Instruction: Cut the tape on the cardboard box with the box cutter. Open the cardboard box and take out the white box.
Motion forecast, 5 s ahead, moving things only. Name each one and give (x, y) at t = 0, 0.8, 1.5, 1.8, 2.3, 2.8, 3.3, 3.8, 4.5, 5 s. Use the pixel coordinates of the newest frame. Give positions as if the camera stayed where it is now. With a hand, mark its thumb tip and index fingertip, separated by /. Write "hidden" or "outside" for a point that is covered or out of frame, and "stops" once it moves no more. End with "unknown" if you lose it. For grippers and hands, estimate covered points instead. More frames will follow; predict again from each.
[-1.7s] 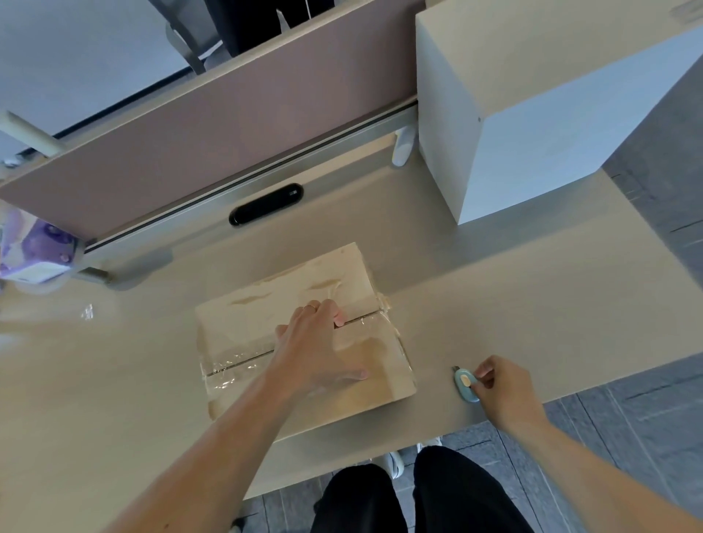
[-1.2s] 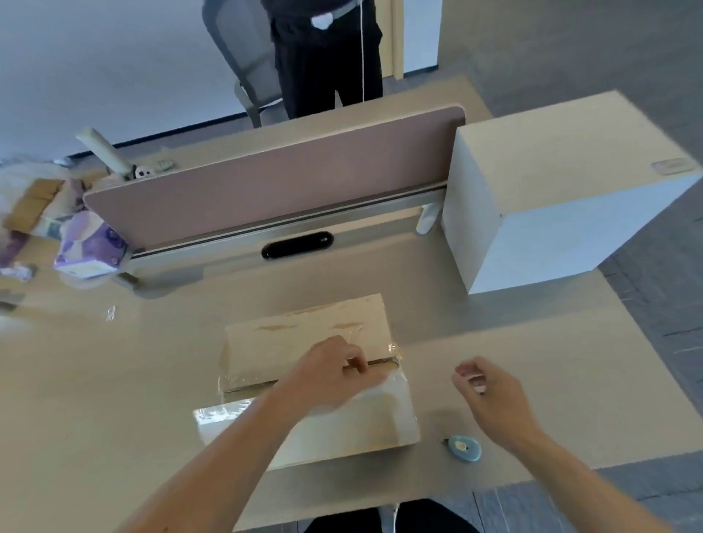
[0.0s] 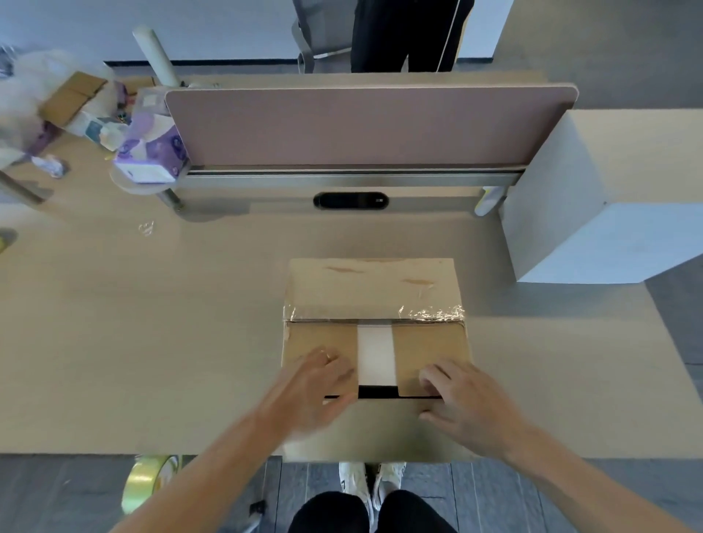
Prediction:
brown cardboard box: (375, 357) (371, 329) (370, 309) (370, 318) (361, 345) (366, 346) (375, 344) (369, 323) stops
white box with blue-edged label: (377, 354) (377, 354) (377, 354) (377, 354) (377, 354) (377, 354) (377, 354) (374, 321) (374, 320) (362, 307)
left hand: (354, 390)/(351, 374) (338, 281)/(332, 233) (364, 323)/(364, 282) (356, 326)/(356, 285) (221, 351)/(241, 309) (281, 325)/(281, 313) (283, 322)/(292, 315) (326, 316)/(306, 294) (333, 299)/(306, 276) (309, 287)/(292, 266)
right hand: (416, 411)/(425, 390) (397, 286)/(412, 240) (372, 315)/(397, 260) (393, 321)/(403, 266) (397, 350)/(382, 302) (475, 338)/(455, 305) (439, 332)/(457, 318) (422, 324)/(445, 306) (409, 299)/(440, 284) (407, 274)/(423, 271)

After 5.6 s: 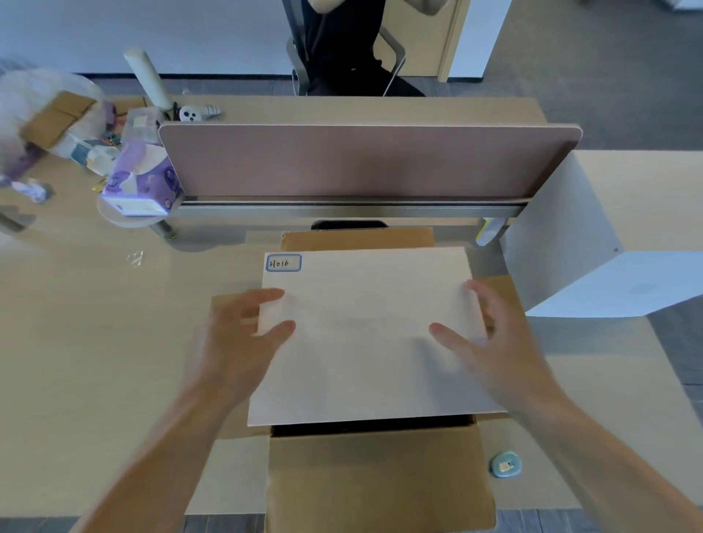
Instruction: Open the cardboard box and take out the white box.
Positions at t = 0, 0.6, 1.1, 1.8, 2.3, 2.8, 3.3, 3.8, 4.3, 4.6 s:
white box with blue-edged label: (371, 333) (393, 296) (482, 277) (677, 171) (659, 176) (656, 180) (627, 166) (609, 178) (624, 169) (624, 169)
left hand: (288, 319)/(279, 287) (331, 313)/(301, 237) (435, 283)/(419, 194) outside outside outside outside outside outside (587, 256)/(550, 167)
right hand: (434, 322)/(469, 277) (462, 342)/(514, 241) (659, 362)/(696, 209) outside outside outside outside outside outside outside

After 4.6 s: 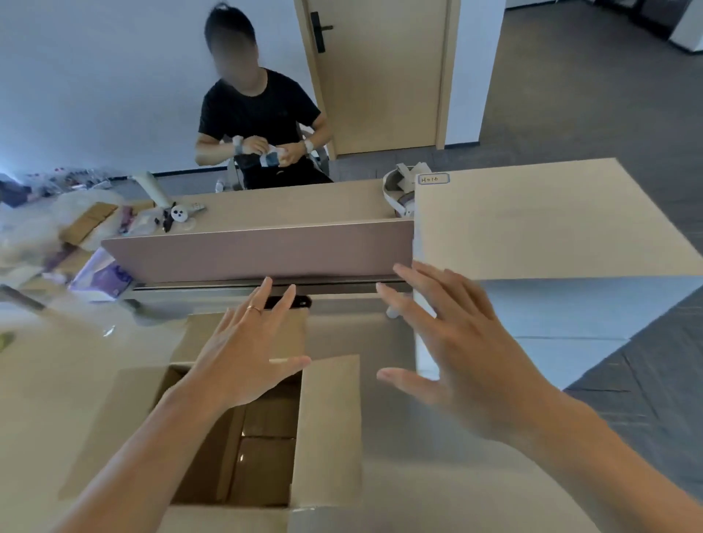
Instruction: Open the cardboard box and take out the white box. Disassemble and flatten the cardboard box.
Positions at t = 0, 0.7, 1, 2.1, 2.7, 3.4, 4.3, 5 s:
brown cardboard box: (236, 434) (236, 434) (240, 435) (214, 379) (174, 404) (211, 410) (223, 425) (221, 426)
left hand: (316, 353)/(291, 278) (133, 456)/(131, 405) (146, 418)/(143, 409) (102, 294)/(135, 317) (36, 415)/(75, 391) (103, 496)/(108, 428) (171, 456)/(180, 411) (214, 457)/(223, 412)
right hand: (380, 369)/(384, 289) (247, 436)/(283, 394) (263, 413)/(309, 396) (232, 300)/(270, 324) (162, 431)/(200, 400) (183, 528)/(248, 429) (203, 477)/(234, 418) (258, 517)/(273, 453)

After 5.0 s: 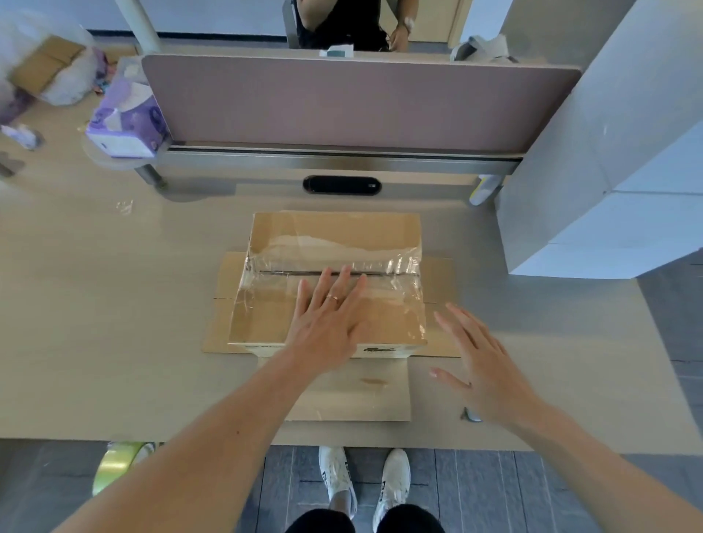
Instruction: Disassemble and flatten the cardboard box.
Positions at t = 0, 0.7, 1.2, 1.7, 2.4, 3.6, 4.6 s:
brown cardboard box: (332, 297) (351, 299) (355, 294) (356, 292) (347, 288) (357, 285) (357, 286)
small light blue box cutter: (472, 414) (482, 410) (477, 405) (482, 382) (446, 295) (439, 277) (439, 280)
left hand: (369, 316)/(362, 274) (412, 311)/(397, 271) (409, 311)/(395, 271) (411, 311)/(397, 272) (418, 292)/(418, 259) (401, 289)/(428, 250) (403, 291)/(430, 251)
right hand: (432, 367)/(438, 310) (486, 413)/(480, 387) (477, 405)/(481, 394) (481, 378)/(484, 382) (447, 285)/(441, 290) (439, 265)/(436, 268) (440, 268)/(437, 271)

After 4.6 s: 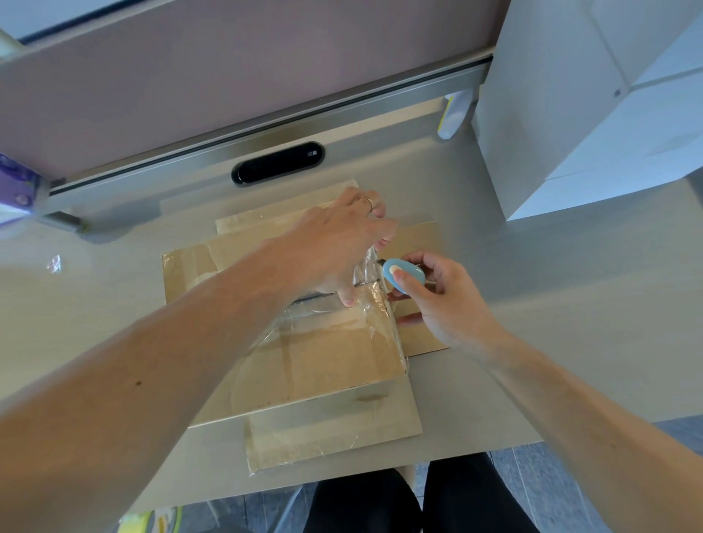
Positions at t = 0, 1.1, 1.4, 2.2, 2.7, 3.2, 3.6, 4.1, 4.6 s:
small light blue box cutter: (403, 275) (403, 275) (403, 281) (416, 318) (414, 303) (402, 274) (406, 269) (425, 300) (442, 307)
left hand: (354, 310)/(378, 245) (353, 306)/(378, 244) (353, 306)/(379, 243) (351, 308)/(375, 247) (351, 307)/(376, 255) (361, 312)/(381, 253) (363, 310)/(382, 250) (367, 304)/(387, 247) (361, 381)/(394, 302)
right hand: (393, 268)/(393, 270) (394, 269)/(391, 274) (395, 275)/(390, 277) (405, 312)/(403, 322) (417, 297)/(406, 307) (394, 266)/(386, 271) (397, 263)/(391, 269) (416, 295)/(411, 302) (433, 300)/(429, 310)

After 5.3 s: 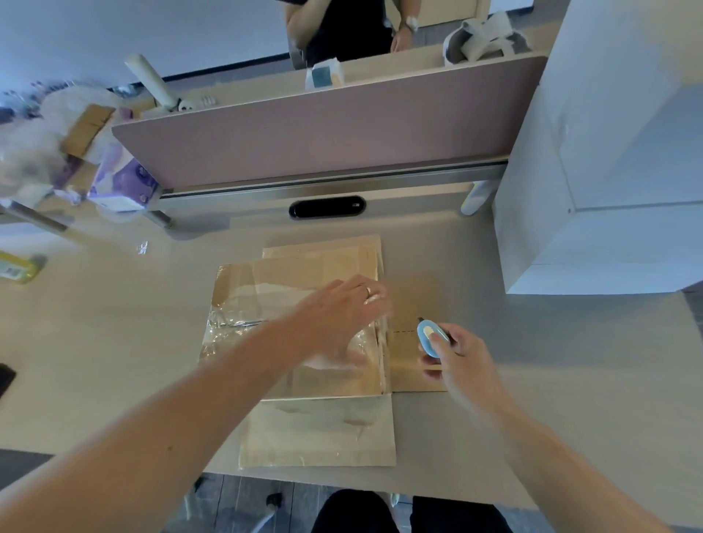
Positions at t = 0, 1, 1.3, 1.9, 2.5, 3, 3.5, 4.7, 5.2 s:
brown cardboard box: (299, 335) (261, 341) (257, 339) (268, 334) (266, 334) (263, 334) (260, 333) stops
small light blue box cutter: (433, 337) (163, 349) (173, 338) (188, 318) (190, 312) (191, 319) (187, 322) (185, 324) (188, 328)
left hand: (370, 364)/(387, 319) (155, 348)/(168, 339) (168, 336)/(176, 336) (184, 315)/(191, 313) (186, 308)/(197, 307) (188, 314)/(197, 315) (187, 316)/(196, 316) (179, 320)/(190, 317) (184, 322)/(195, 320)
right hand: (431, 329)/(421, 333) (194, 325)/(189, 309) (207, 325)/(197, 308) (224, 328)/(205, 304) (221, 328)/(202, 302) (220, 332)/(204, 305) (221, 329)/(202, 303) stops

